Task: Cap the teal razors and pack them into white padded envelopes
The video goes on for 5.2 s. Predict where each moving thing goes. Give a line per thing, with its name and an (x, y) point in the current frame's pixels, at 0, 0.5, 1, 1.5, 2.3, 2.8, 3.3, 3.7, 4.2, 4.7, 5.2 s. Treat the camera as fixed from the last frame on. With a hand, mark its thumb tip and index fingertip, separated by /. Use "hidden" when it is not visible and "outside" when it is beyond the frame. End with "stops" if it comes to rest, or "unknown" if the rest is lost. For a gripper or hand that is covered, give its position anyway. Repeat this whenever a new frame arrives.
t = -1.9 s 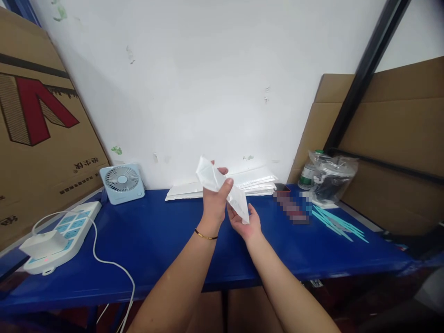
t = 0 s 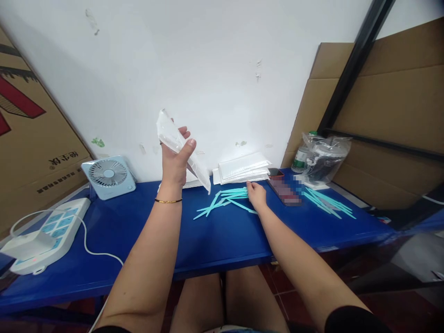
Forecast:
white padded envelope: (184, 151) (166, 202) (164, 206) stops
bunch of teal razors: (228, 199) (228, 199) (228, 202) (234, 205) (219, 200) (217, 192) stops
left hand: (194, 141)/(175, 121) (197, 203)/(192, 178) (207, 204)/(204, 205) (221, 201)/(222, 197) (229, 205)/(224, 196) (213, 191)/(216, 194) (219, 197)/(218, 198) (217, 195)/(215, 197) (221, 197)/(218, 197) (215, 193)/(215, 193) (221, 191)/(221, 189)
right hand: (248, 181)/(247, 191) (236, 188)/(238, 196) (237, 196)/(237, 196) (249, 211)/(245, 204) (230, 202)/(226, 193) (236, 193)/(237, 193) (236, 198)/(236, 197) (238, 195)/(240, 195) (235, 196)/(235, 195) (241, 186)/(243, 187) (242, 195)/(243, 194)

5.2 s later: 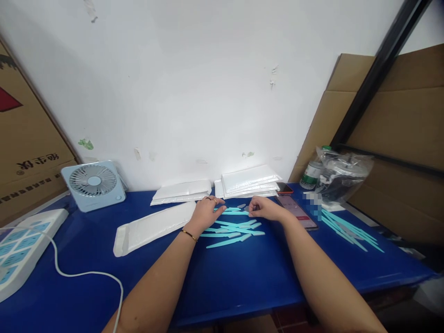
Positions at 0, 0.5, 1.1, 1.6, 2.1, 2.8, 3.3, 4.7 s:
left hand: (225, 209)/(225, 205) (219, 212)/(221, 206) (227, 206)/(226, 211) (216, 210)/(217, 207) (221, 210)/(223, 208) (223, 212)/(225, 206) (230, 216)/(229, 221) (218, 212)/(218, 209)
right hand: (249, 215)/(250, 213) (251, 209)/(251, 208) (248, 214)/(248, 213) (250, 209)/(250, 207) (243, 216)/(244, 216) (259, 228)/(256, 223) (251, 212)/(251, 212) (252, 207)/(251, 206)

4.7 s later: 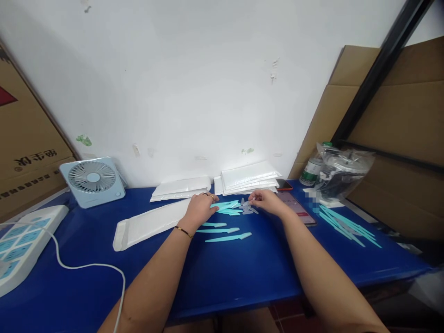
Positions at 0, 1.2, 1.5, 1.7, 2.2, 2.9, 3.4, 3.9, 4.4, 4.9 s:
left hand: (217, 208)/(217, 206) (223, 229)/(219, 229) (226, 214)/(222, 216) (224, 210)/(221, 208) (227, 224)/(226, 226) (219, 199)/(221, 204) (221, 202)/(219, 206) (232, 223)/(230, 225) (221, 211)/(220, 214) (221, 205)/(221, 208)
right hand: (251, 203)/(250, 202) (240, 213)/(238, 210) (237, 216)/(237, 217) (245, 202)/(245, 203) (243, 211)/(241, 212) (247, 192)/(245, 193) (240, 195)/(239, 196) (246, 209)/(245, 208) (246, 203)/(244, 204) (243, 203)/(241, 198)

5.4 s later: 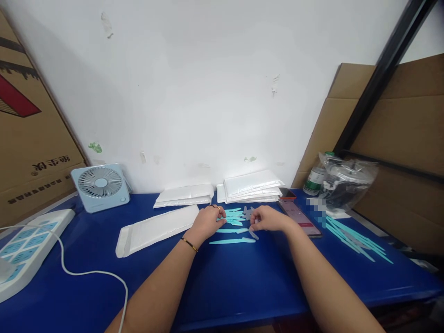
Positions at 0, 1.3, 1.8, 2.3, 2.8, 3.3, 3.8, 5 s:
right hand: (251, 229)/(253, 226) (248, 212)/(248, 210) (258, 224)/(258, 222) (248, 220)/(248, 219) (245, 220)/(245, 218) (255, 217)/(251, 215) (253, 216)/(252, 217) (258, 222)/(257, 219)

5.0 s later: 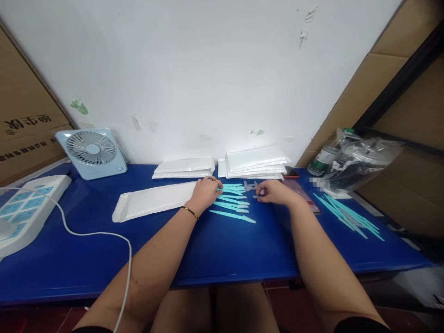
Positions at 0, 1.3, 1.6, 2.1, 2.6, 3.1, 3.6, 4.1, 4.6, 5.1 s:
right hand: (258, 198)/(256, 195) (249, 189)/(247, 190) (247, 191)/(245, 191) (246, 194)/(243, 193) (252, 191)/(250, 191) (255, 191)/(251, 189) (250, 186)/(250, 187) (259, 185)/(255, 183) (249, 192)/(247, 192) (243, 196)/(243, 194)

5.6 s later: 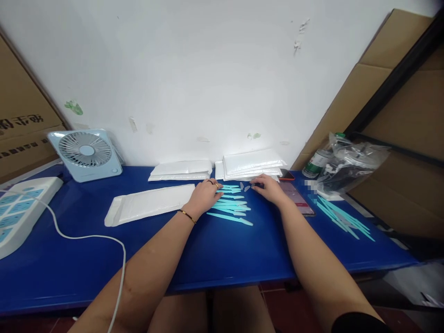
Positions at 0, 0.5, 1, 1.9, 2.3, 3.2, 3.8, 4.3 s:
left hand: (223, 193)/(224, 189) (230, 199)/(228, 195) (230, 198)/(225, 188) (230, 200)/(226, 190) (231, 201)/(227, 190) (229, 197)/(225, 186) (235, 203)/(229, 189) (229, 207)/(225, 198)
right hand: (253, 187)/(249, 184) (245, 192)/(244, 193) (257, 187)/(249, 185) (258, 187)/(253, 185) (250, 192)/(247, 192) (247, 187)/(245, 188) (242, 190)/(240, 189) (238, 213)/(232, 200)

